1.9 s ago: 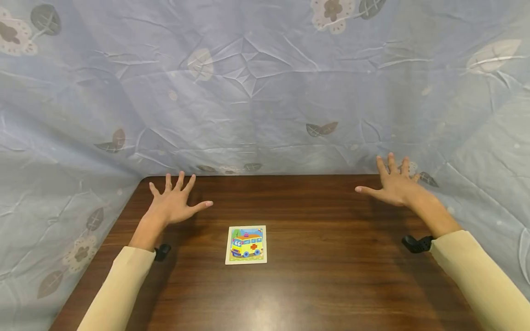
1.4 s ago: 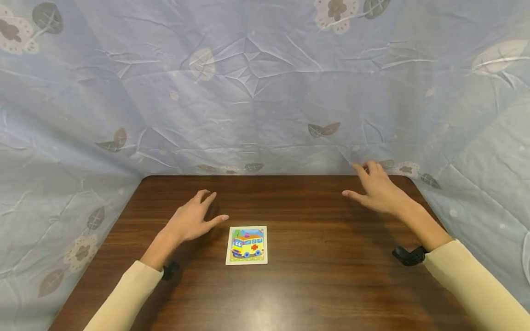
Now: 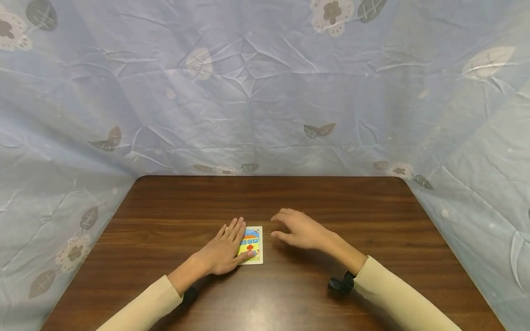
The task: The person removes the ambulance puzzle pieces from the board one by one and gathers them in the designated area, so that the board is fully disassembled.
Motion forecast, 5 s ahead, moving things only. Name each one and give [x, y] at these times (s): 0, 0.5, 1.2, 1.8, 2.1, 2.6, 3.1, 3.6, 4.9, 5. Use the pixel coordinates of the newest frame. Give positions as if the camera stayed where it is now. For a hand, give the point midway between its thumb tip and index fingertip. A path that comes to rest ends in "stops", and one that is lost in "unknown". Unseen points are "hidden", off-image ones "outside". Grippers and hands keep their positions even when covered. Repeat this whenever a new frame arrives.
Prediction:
blue and orange corner puzzle piece: [254, 234] [254, 234] [255, 235] [254, 233] [255, 233] [273, 220] [304, 211] [326, 207] [354, 217] [356, 218]
right hand: [270, 228] [258, 237] [257, 235] [256, 231] [256, 231] [274, 217] [305, 207] [327, 203] [356, 213] [357, 213]

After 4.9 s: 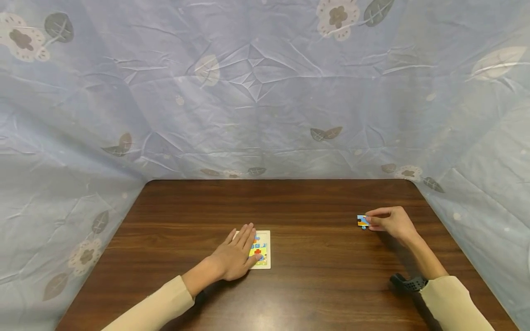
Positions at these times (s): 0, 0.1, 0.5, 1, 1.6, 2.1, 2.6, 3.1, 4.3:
right hand: [364, 216] [365, 216] [367, 218] [367, 217] [367, 218] [367, 218] [365, 211] [334, 206] [269, 229]

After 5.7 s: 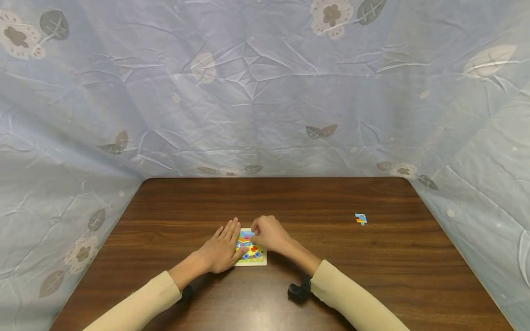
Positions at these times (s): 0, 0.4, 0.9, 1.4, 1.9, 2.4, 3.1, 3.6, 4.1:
blue and pink edge puzzle piece: [248, 235] [248, 235] [247, 236] [246, 234] [246, 235] [250, 233] [262, 223] [281, 216] [302, 213]
right hand: [251, 236] [251, 236] [251, 236] [253, 234] [254, 234] [255, 230] [266, 220] [285, 214] [306, 210]

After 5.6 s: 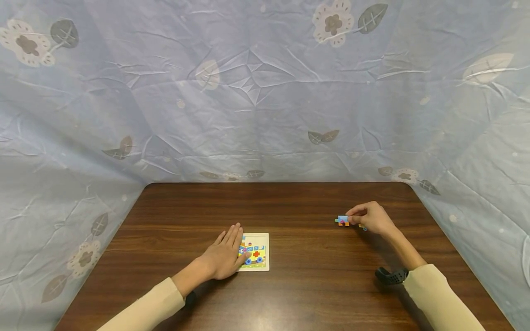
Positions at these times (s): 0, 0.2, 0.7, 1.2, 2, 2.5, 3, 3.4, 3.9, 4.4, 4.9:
right hand: [346, 217] [346, 218] [345, 220] [344, 220] [320, 203] [282, 213] [261, 222] [253, 230] [244, 242] stops

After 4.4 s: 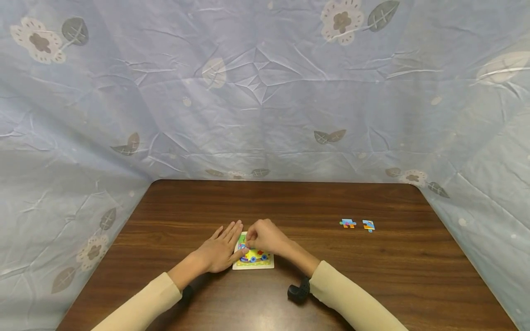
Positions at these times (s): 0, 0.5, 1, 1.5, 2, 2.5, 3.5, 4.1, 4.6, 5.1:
green corner puzzle piece: [243, 239] [243, 239] [243, 239] [245, 239] [247, 235] [259, 225] [298, 217] [319, 217] [330, 219] [331, 222]
right hand: [246, 245] [248, 243] [246, 243] [246, 236] [249, 231] [261, 221] [300, 214] [321, 213] [331, 215] [333, 217]

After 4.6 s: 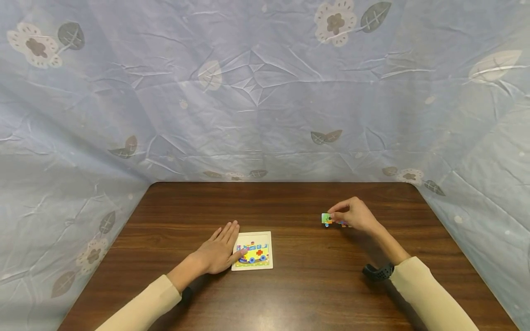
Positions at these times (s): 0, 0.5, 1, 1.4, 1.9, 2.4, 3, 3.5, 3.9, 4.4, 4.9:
right hand: [329, 215] [331, 216] [329, 218] [329, 219] [322, 213] [289, 227] [266, 242] [263, 249] stops

